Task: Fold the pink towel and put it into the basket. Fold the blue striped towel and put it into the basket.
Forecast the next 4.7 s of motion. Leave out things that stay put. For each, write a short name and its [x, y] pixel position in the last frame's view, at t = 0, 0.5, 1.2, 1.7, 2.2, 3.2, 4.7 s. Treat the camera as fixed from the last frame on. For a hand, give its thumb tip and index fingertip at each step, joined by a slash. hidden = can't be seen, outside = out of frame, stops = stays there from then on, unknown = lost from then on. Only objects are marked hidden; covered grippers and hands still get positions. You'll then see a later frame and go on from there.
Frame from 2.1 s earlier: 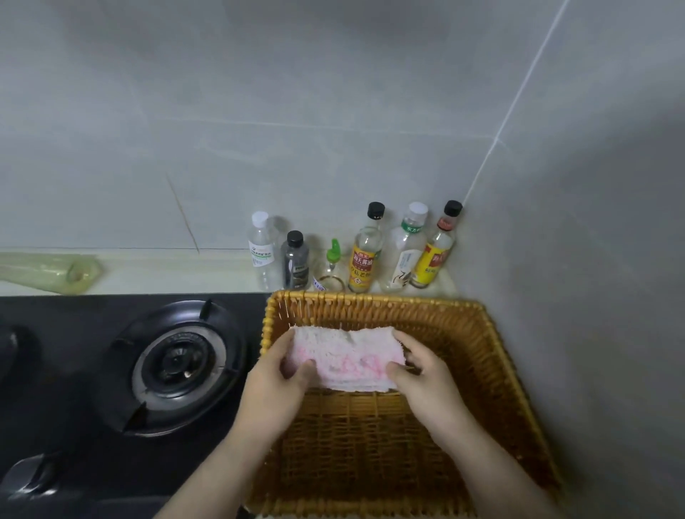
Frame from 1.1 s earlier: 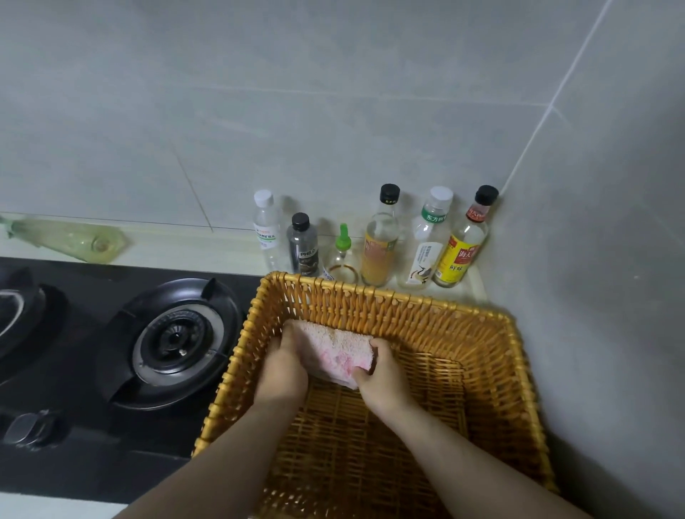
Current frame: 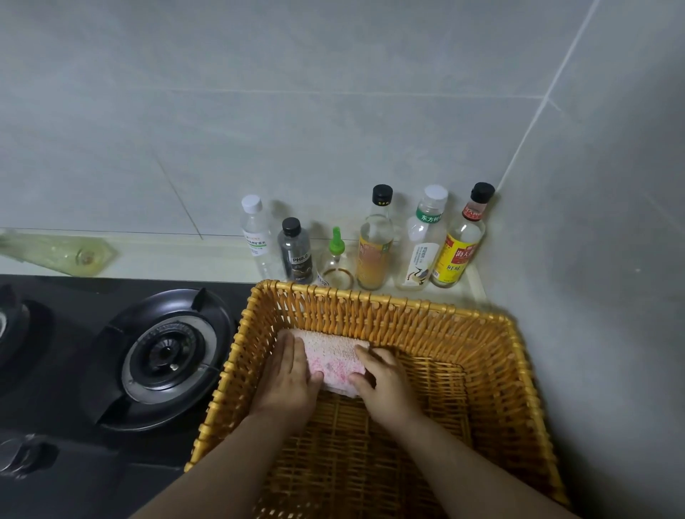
left hand: [320, 366]/[295, 333] [291, 379]/[278, 314] outside unknown
right hand: [351, 371]/[359, 343] [351, 348]/[350, 316] outside outside outside outside outside

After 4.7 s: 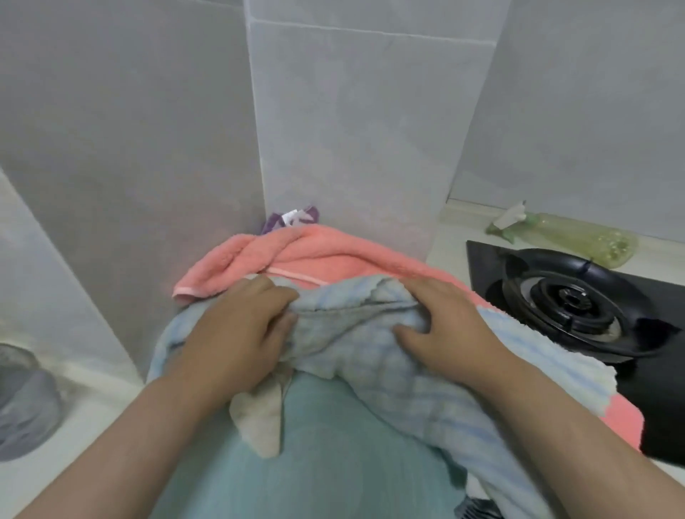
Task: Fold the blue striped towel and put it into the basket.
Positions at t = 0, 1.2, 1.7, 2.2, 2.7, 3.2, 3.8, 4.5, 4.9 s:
blue striped towel: [369, 348] outside [316, 510] outside outside outside outside outside [347, 509]
left hand: [291, 314]/[294, 312] outside outside outside outside outside outside outside outside
right hand: [402, 328]/[391, 296] outside outside outside outside outside outside outside outside/[658, 487]

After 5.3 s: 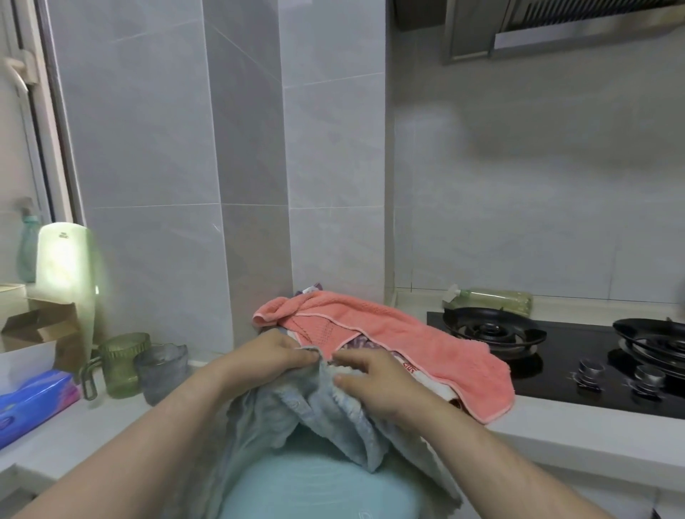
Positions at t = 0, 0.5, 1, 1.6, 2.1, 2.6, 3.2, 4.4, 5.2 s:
blue striped towel: [316, 407] [312, 409] [342, 389] [318, 404] [289, 429] [312, 403] [315, 413] [313, 450] [306, 464]
left hand: [319, 353]/[288, 362] [279, 376]/[258, 379] [233, 399]/[222, 400] [253, 386]/[236, 388] [275, 397]/[283, 392] [273, 384]/[253, 390] [252, 408]/[269, 396] [293, 432]/[292, 424] [289, 432]/[301, 403]
right hand: [340, 376]/[325, 363] [352, 368]/[365, 375] [410, 329]/[414, 327] [391, 347]/[400, 350] [308, 385]/[295, 378] [360, 339]/[356, 350] [372, 383]/[373, 377] [331, 409]/[334, 413] [315, 419]/[296, 403]

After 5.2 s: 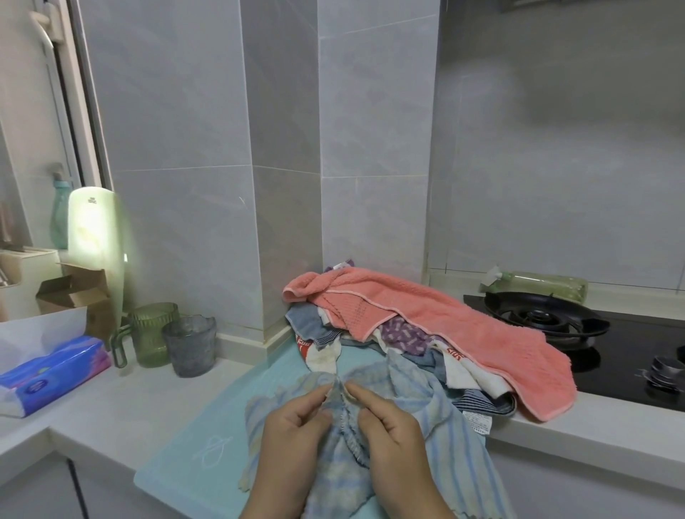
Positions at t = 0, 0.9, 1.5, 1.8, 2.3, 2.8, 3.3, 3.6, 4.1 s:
blue striped towel: [348, 455] [347, 451] [368, 439] [361, 429] [339, 360] [323, 354] [352, 309] [370, 293] [375, 297]
left hand: [327, 416]/[341, 386] [322, 397]/[333, 399] [298, 405]/[304, 397] [282, 399]/[282, 397] [227, 256]/[232, 262] [230, 201]/[240, 203] [210, 182]/[225, 189] [234, 168]/[239, 166] [243, 176]/[251, 191]
right hand: [357, 405]/[339, 387] [363, 428]/[331, 408] [374, 362]/[384, 375] [398, 347]/[398, 354] [485, 254]/[476, 261] [434, 361]/[453, 361] [485, 219]/[475, 212] [509, 202]/[502, 176] [511, 210]/[492, 215]

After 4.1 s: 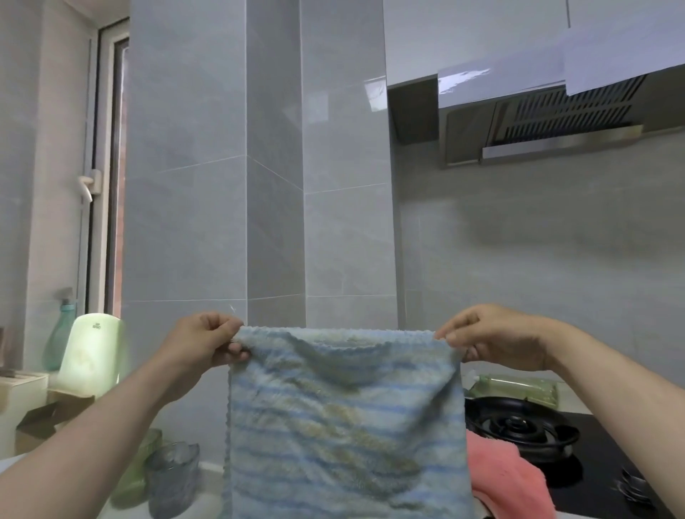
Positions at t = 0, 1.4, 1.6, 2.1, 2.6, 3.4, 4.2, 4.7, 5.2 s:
blue striped towel: [347, 428] [320, 414] [312, 428] [320, 495] outside outside outside outside outside
left hand: [241, 323]/[246, 334] [213, 306]/[224, 326] [207, 313]/[213, 334] [226, 387]/[225, 398] [255, 459]/[250, 433] outside outside outside outside
right hand: [443, 351]/[433, 353] [441, 313]/[435, 313] [440, 321]/[435, 324] [428, 392]/[425, 394] [395, 454]/[382, 450] outside outside outside outside

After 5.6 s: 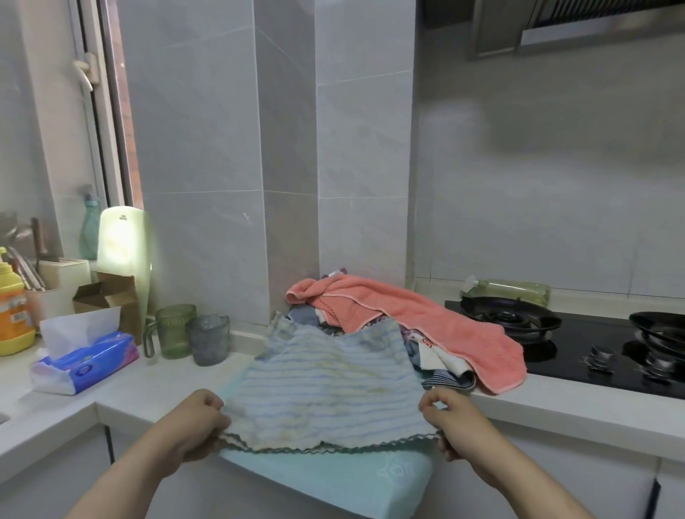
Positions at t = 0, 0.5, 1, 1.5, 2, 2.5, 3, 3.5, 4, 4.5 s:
blue striped towel: [332, 391] [331, 386] [329, 405] [331, 430] [327, 421] [328, 410] [327, 410] [331, 405] [328, 406] [340, 420]
left hand: [220, 426]/[221, 417] [215, 432]/[232, 404] [198, 426]/[208, 434] [224, 397]/[229, 409] [242, 394]/[237, 399] [239, 372]/[240, 380] [252, 375]/[252, 383] [260, 369]/[256, 382] [245, 412]/[250, 407] [285, 394]/[268, 361]
right hand: [428, 416]/[421, 412] [441, 418]/[428, 410] [464, 420]/[472, 418] [435, 397]/[430, 406] [413, 379]/[417, 379] [411, 360]/[410, 355] [408, 368]/[409, 372] [407, 370]/[411, 371] [404, 390]/[399, 394] [420, 415]/[411, 405]

